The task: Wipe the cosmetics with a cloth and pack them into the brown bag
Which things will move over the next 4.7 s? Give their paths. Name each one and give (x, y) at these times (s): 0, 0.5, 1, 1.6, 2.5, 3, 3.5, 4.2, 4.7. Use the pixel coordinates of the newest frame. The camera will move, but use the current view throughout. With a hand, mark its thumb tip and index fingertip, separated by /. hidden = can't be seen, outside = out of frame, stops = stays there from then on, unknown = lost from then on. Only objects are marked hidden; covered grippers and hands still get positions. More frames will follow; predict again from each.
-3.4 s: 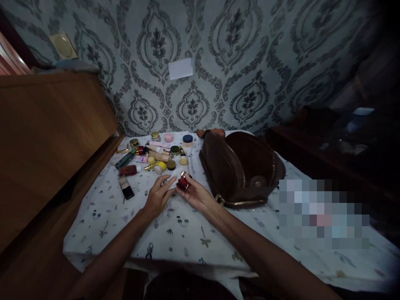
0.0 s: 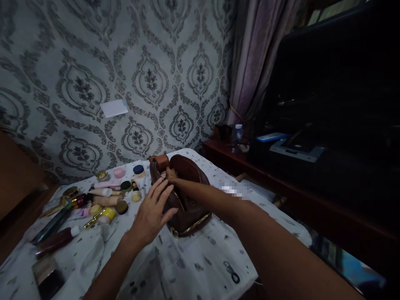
white wiping cloth: (94, 248) (94, 248) (94, 248) (94, 248) (94, 248) (94, 248) (95, 262) (126, 233) (116, 256)
frosted jar with gold lid: (102, 176) (102, 176) (102, 176) (102, 176) (103, 171) (128, 225) (129, 227) (133, 234) (125, 242)
left hand: (173, 205)/(174, 186) (175, 206)/(175, 185) (154, 216)/(154, 196) (98, 189)/(99, 186) (105, 172)/(102, 166) (117, 241)/(111, 219) (90, 272)/(99, 244) (127, 226)/(132, 217) (117, 221)/(122, 231)

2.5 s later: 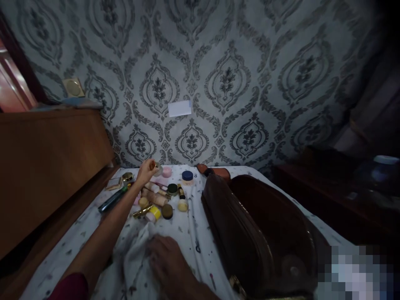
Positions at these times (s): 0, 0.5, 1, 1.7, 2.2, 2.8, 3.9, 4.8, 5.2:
white wiping cloth: (134, 254) (134, 254) (137, 265) (179, 261) (163, 282) (172, 282) (165, 280) (163, 294) (159, 297)
frosted jar with gold lid: (156, 168) (178, 249) (180, 254) (184, 267) (174, 273) (183, 263) (182, 251) (179, 249) (177, 252)
left hand: (157, 169)/(156, 162) (164, 259)/(161, 228) (131, 273)/(142, 246) (181, 250)/(184, 239) (169, 236)/(170, 249) (178, 268)/(178, 227) (176, 263)/(178, 227) (173, 264)/(175, 227) (168, 240)/(171, 249)
right hand: (149, 264)/(147, 245) (184, 234)/(180, 235) (187, 240)/(180, 241) (185, 245)/(178, 248) (170, 281)/(173, 252) (184, 251)/(184, 237) (185, 251)/(186, 236) (180, 256)/(185, 231) (174, 267)/(183, 234)

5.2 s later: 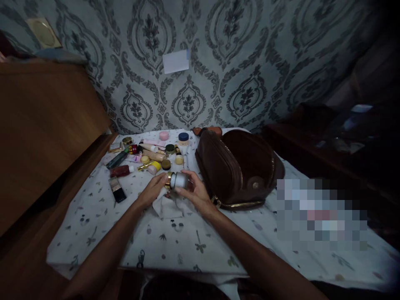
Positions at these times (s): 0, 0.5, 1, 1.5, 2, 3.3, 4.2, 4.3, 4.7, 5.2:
frosted jar with gold lid: (177, 181) (179, 180) (179, 181) (179, 181) (178, 180) (176, 184) (179, 185) (179, 185) (174, 186) (171, 189)
left hand: (170, 175)/(172, 183) (175, 188)/(175, 170) (176, 188)/(173, 168) (175, 184)/(175, 172) (176, 185)/(178, 175) (180, 186)/(178, 177) (183, 195)/(179, 171) (184, 196)/(179, 172) (166, 174)/(172, 175) (168, 170)/(175, 187)
right hand: (175, 188)/(181, 172) (180, 181)/(181, 174) (180, 180)/(181, 175) (181, 180)/(181, 175) (181, 179)/(181, 178) (172, 194)/(178, 179) (184, 178)/(182, 182) (184, 177)/(182, 182) (175, 187)/(177, 182) (170, 199)/(170, 180)

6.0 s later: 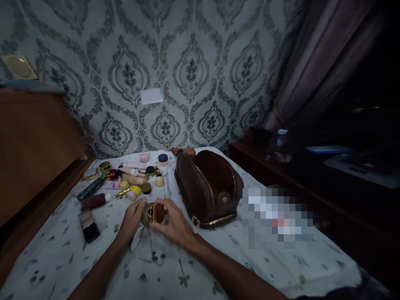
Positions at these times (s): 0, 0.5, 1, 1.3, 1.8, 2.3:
white wiping cloth: (141, 234) (146, 240) (146, 233) (146, 235) (146, 236) (148, 239)
frosted jar with gold lid: (152, 213) (155, 206) (161, 200) (198, 158) (210, 158) (208, 162)
left hand: (146, 198)/(146, 210) (158, 212)/(156, 198) (156, 209)/(149, 219) (156, 205)/(154, 218) (158, 207)/(155, 218) (159, 209)/(156, 218)
right hand: (150, 225)/(153, 204) (163, 202)/(161, 198) (156, 213)/(163, 188) (198, 168)/(206, 147) (204, 163)/(208, 152) (202, 166)/(208, 154)

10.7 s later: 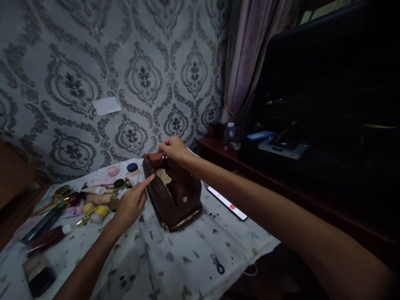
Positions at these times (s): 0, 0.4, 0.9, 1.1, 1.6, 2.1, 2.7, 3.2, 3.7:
left hand: (143, 191)/(153, 175) (133, 208)/(139, 199) (117, 235)/(122, 226) (108, 231)/(115, 228) (106, 231)/(112, 225) (100, 230)/(100, 234) (95, 230)/(97, 232) (99, 228)/(98, 230) (89, 221)/(87, 220)
right hand: (159, 146)/(158, 153) (140, 197)/(156, 208) (108, 219)/(121, 228) (103, 212)/(110, 223) (103, 223)/(111, 232) (104, 224)/(111, 233) (102, 224)/(111, 234) stops

